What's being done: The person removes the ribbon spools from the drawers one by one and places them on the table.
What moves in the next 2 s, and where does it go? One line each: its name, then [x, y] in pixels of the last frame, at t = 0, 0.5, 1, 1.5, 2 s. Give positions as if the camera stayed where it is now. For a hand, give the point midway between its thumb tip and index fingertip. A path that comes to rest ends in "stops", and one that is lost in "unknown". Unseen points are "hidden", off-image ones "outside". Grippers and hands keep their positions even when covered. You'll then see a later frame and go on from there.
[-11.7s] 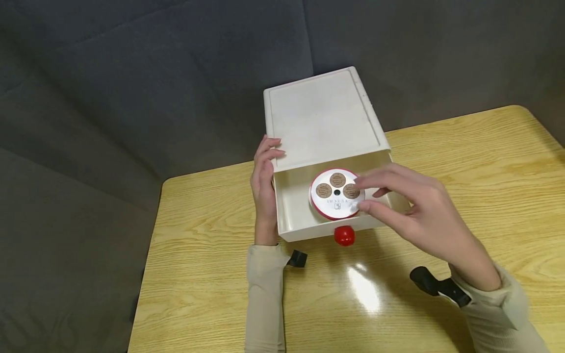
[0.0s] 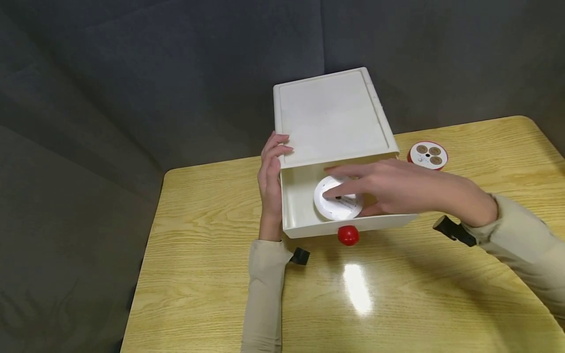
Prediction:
cream ribbon spool: [338, 198] [339, 195] [346, 192] [354, 191] [359, 194]
right hand: [342, 208] [340, 205] [346, 201] [354, 203] [361, 204]

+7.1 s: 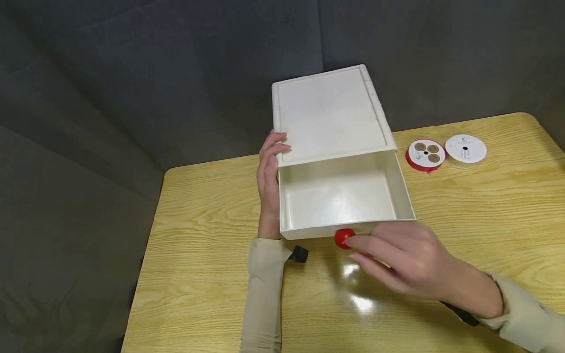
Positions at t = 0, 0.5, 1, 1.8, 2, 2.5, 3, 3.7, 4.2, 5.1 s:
top white drawer with red knob: [345, 227] [345, 227] [346, 227] [345, 226] [347, 219] [342, 196] [337, 177] [336, 173] stops
right hand: [349, 248] [327, 245] [325, 247] [330, 244] [336, 239] [333, 210] [327, 190] [324, 182] [322, 181] [318, 188]

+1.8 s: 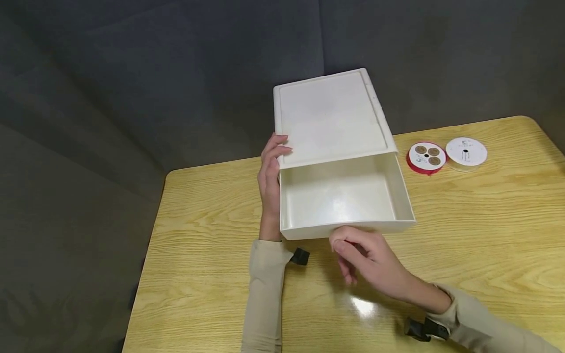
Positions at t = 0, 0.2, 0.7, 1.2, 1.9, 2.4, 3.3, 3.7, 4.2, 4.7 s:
top white drawer with red knob: [346, 227] [348, 221] [343, 198] [338, 179] [336, 175] stops
right hand: [331, 246] [336, 240] [334, 212] [328, 192] [325, 184] [323, 183] [319, 190] [332, 203] [333, 199] [332, 197]

